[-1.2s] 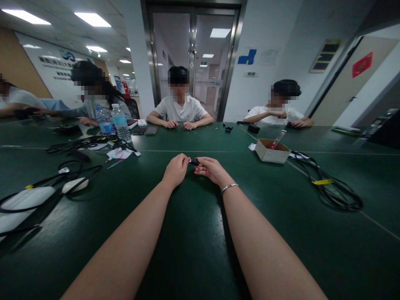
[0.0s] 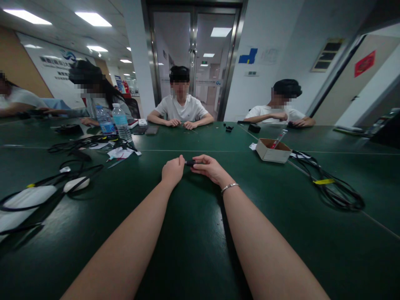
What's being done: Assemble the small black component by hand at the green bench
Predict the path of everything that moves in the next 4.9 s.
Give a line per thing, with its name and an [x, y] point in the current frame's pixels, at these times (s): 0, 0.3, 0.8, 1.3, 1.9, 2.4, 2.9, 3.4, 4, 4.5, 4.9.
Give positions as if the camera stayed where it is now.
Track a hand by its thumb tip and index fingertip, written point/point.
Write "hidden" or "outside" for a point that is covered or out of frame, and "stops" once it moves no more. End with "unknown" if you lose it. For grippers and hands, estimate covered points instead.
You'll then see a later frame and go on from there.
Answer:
left hand: [182, 156]/[184, 168] [183, 155]/[185, 168] [187, 158]/[188, 159] [187, 156]/[185, 163] [186, 154]/[184, 165] [186, 154]/[185, 166] [188, 156]/[185, 164] [190, 159]/[189, 159] [187, 157]/[189, 158] stops
right hand: [193, 167]/[194, 159] [193, 163]/[194, 158] [196, 159]/[197, 158] [195, 162]/[196, 157] [195, 163]/[196, 157] [195, 163]/[195, 157] [196, 162]/[196, 157] [198, 158]/[197, 159] stops

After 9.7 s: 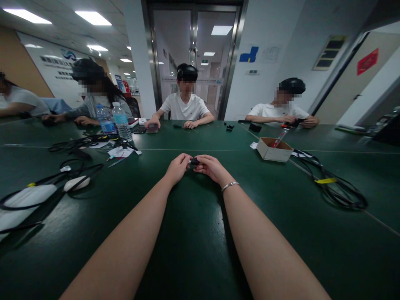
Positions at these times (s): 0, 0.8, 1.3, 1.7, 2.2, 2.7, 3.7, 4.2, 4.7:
right hand: [196, 159]/[196, 158] [196, 159]/[196, 158] [197, 160]/[196, 158] [196, 159]/[196, 158] [196, 165]/[195, 159] stops

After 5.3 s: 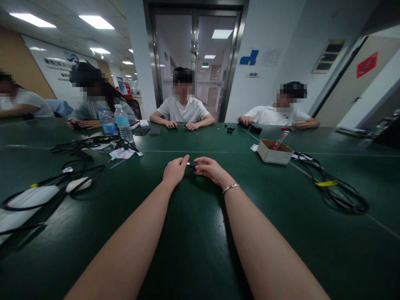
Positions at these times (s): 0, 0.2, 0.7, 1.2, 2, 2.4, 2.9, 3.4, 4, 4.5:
left hand: [189, 155]/[186, 168] [186, 155]/[186, 168] [187, 160]/[189, 156] [192, 162]/[191, 164] [192, 163]/[190, 169] [190, 163]/[189, 172] [190, 164]/[191, 166] stops
right hand: [195, 169]/[195, 161] [195, 168]/[195, 161] [196, 167]/[196, 161] [192, 176]/[190, 168] [191, 174]/[192, 169] [191, 175]/[191, 169] [192, 174]/[192, 168] stops

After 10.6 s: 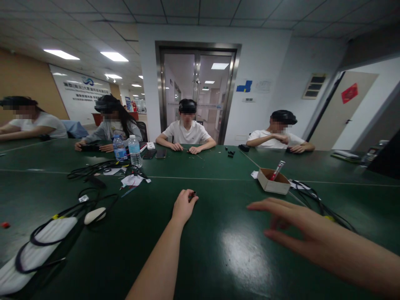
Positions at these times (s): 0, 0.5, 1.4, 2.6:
small black component with a metal tip: [192, 195] [193, 191] [199, 191] [198, 191]
left hand: [197, 197]/[196, 195] [190, 187]/[191, 186] [198, 190]/[196, 188] [197, 191]/[196, 188]

